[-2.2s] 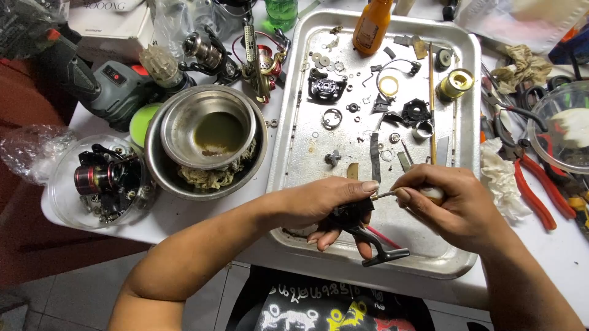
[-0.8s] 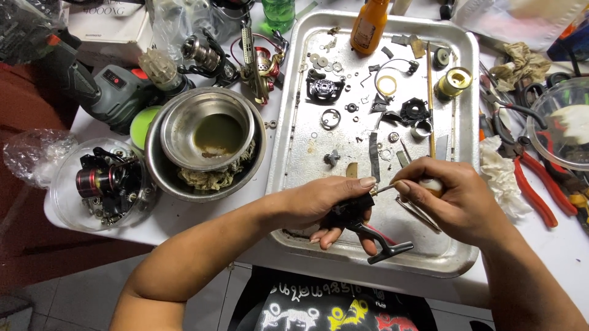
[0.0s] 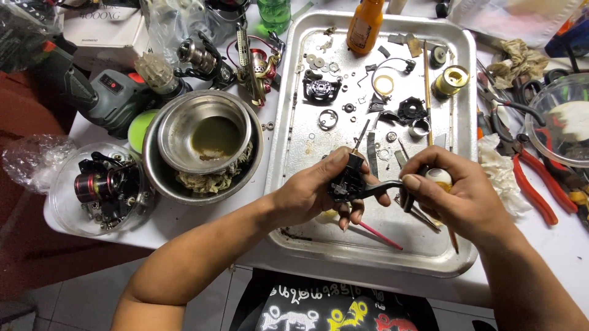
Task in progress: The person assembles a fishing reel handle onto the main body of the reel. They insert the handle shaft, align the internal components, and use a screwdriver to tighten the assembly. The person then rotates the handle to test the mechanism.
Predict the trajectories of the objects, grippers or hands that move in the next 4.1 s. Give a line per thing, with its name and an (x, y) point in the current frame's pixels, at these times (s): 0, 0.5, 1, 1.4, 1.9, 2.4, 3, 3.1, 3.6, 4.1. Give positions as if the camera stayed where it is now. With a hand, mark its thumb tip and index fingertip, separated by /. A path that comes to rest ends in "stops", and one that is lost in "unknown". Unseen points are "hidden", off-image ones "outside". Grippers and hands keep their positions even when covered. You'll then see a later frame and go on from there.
black fishing reel body: (354, 186) (363, 183) (361, 187) (369, 196) (374, 206) (374, 207) (368, 205) (367, 205) (366, 205) (360, 197)
yellow screwdriver with white cap: (441, 187) (453, 187) (450, 186) (454, 180) (458, 183) (458, 184) (456, 187) (455, 187) (451, 185) (446, 190)
left hand: (345, 154)/(365, 174) (353, 199)/(367, 149) (353, 205)/(358, 165) (356, 217)/(360, 173) (355, 217)/(364, 179) (354, 216)/(363, 182) (350, 215)/(363, 183) (352, 215)/(364, 181) (354, 217)/(364, 183) (354, 212)/(361, 176)
right hand: (406, 183)/(405, 181) (421, 181)/(421, 180) (418, 182)/(417, 182) (425, 174)/(418, 171) (426, 176)/(416, 173) (427, 177)/(418, 174) (423, 183)/(415, 175) (422, 183)/(414, 176) (418, 181)/(410, 174) (413, 182)/(406, 173)

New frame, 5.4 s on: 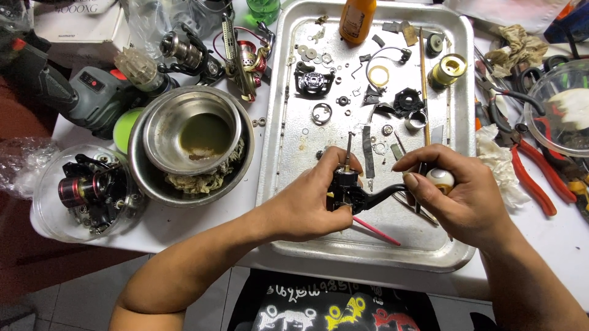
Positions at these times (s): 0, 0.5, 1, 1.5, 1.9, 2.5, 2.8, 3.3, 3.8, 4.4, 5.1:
black fishing reel body: (353, 194) (353, 192) (360, 195) (361, 197) (361, 199) (361, 199) (357, 195) (354, 195) (354, 193) (354, 193) (358, 168)
yellow screwdriver with white cap: (442, 186) (441, 184) (445, 177) (446, 174) (444, 175) (443, 175) (443, 177) (441, 178) (441, 178) (442, 178) (479, 177)
left hand: (347, 211)/(356, 173) (345, 207)/(356, 175) (341, 194)/(360, 169) (336, 195)/(363, 170) (334, 202)/(366, 171) (339, 202)/(366, 171) (345, 213)/(370, 173) (345, 213)/(368, 175) (345, 211)/(367, 175) (347, 213)/(367, 180) (339, 170)/(364, 150)
right hand: (409, 177)/(400, 170) (407, 176)/(398, 169) (412, 170)/(402, 163) (412, 164)/(401, 161) (411, 168)/(401, 164) (410, 167)/(397, 163) (408, 169)/(396, 163) (406, 172)/(395, 164) (406, 172)/(395, 164) (408, 170)/(396, 164) (512, 150)/(483, 128)

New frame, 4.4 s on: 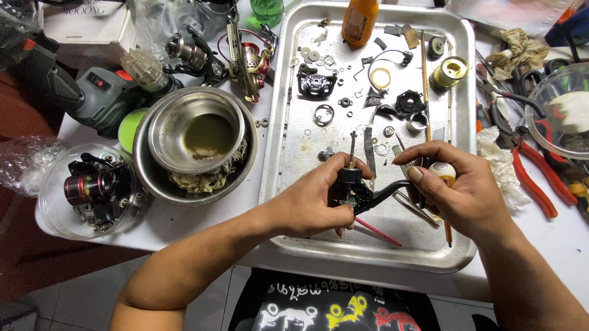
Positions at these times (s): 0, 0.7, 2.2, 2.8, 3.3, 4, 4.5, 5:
black fishing reel body: (356, 193) (360, 168) (354, 167) (363, 194) (378, 215) (382, 229) (383, 233) (371, 189)
yellow screwdriver with white cap: (444, 178) (480, 178) (480, 182) (452, 179) (454, 181) (447, 184) (440, 184) (409, 115)
left hand: (349, 213)/(369, 180) (341, 170)/(366, 150) (343, 161)/(369, 143) (353, 177)/(366, 179) (360, 190)/(356, 182) (360, 214)/(352, 213) (361, 237)/(367, 214) (354, 209)/(370, 194)
right hand: (409, 171)/(397, 164) (512, 151)/(483, 130) (561, 175)/(533, 159) (415, 171)/(420, 165) (425, 168)/(426, 180) (416, 180)/(418, 191) (409, 184)/(408, 189) (370, 137)/(373, 123)

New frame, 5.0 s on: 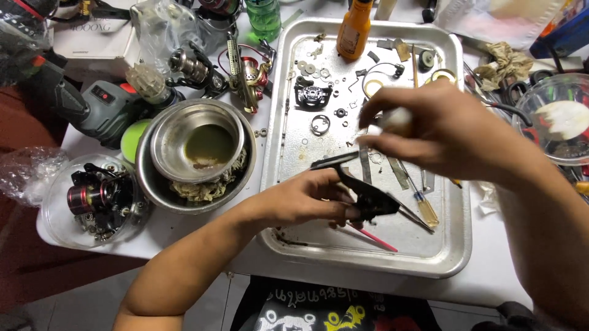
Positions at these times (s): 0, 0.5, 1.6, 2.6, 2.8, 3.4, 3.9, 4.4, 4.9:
black fishing reel body: (366, 195) (347, 152) (334, 144) (336, 145) (335, 144) (332, 140) (333, 140) (332, 147) (333, 147)
yellow screwdriver with white cap: (400, 125) (479, 149) (392, 178) stops
left hand: (351, 215)/(365, 200) (347, 178)/(342, 158) (340, 169)/(359, 137) (340, 170)/(360, 139) (340, 169)/(359, 139) (334, 164)/(356, 140) (352, 169)/(358, 135) (356, 169)/(350, 158) (366, 178)/(355, 170)
right hand: (364, 146)/(367, 133) (529, 132)/(510, 124) (351, 174)/(355, 178) (351, 177)/(351, 180) (350, 176)/(358, 176) (351, 170)/(346, 174) (351, 172)/(350, 175) (353, 174)/(350, 172) (355, 177)/(352, 178)

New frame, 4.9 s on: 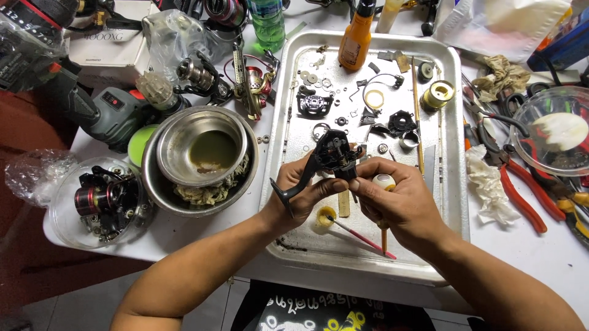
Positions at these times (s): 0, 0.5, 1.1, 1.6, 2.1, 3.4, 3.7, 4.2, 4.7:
black fishing reel body: (331, 154) (329, 154) (331, 154) (331, 153) (330, 153) (330, 153) (331, 159) (330, 179) (330, 187)
yellow screwdriver with white cap: (385, 188) (385, 190) (384, 189) (384, 188) (384, 190) (385, 188) (388, 191) (400, 191) (395, 202)
left hand: (363, 185)/(352, 177) (363, 183)/(353, 174) (359, 181)/(348, 169) (356, 175)/(355, 156) (349, 180)/(350, 149) (354, 179)/(354, 148) (355, 185)/(352, 157) (317, 165)/(357, 155) (343, 204)/(357, 169)
right hand: (352, 184)/(350, 185) (356, 183)/(348, 186) (351, 182)/(351, 175) (352, 182)/(351, 179) (354, 181)/(350, 182) (352, 183)/(353, 180) (349, 185)/(352, 175) (361, 188)/(362, 197) (363, 198)/(367, 205)

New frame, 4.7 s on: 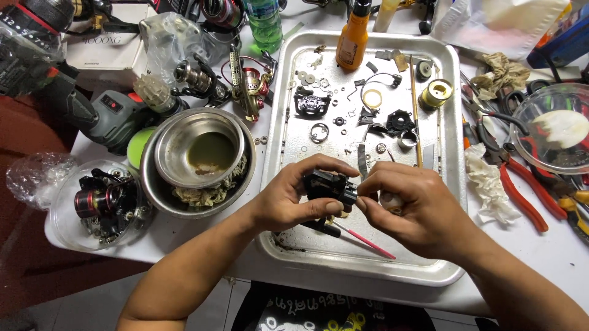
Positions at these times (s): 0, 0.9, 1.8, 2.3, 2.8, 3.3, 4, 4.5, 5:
left hand: (340, 205)/(353, 170) (341, 215)/(347, 180) (329, 173)/(335, 176) (328, 172)/(334, 181) (330, 169)/(335, 180) (335, 170)/(336, 181) (331, 163)/(337, 175) stops
right hand: (360, 199)/(364, 206) (356, 208)/(358, 205) (343, 201)/(347, 198) (344, 200)/(349, 199) (347, 202)/(350, 199) (352, 202)/(355, 197) (353, 188)/(351, 188) stops

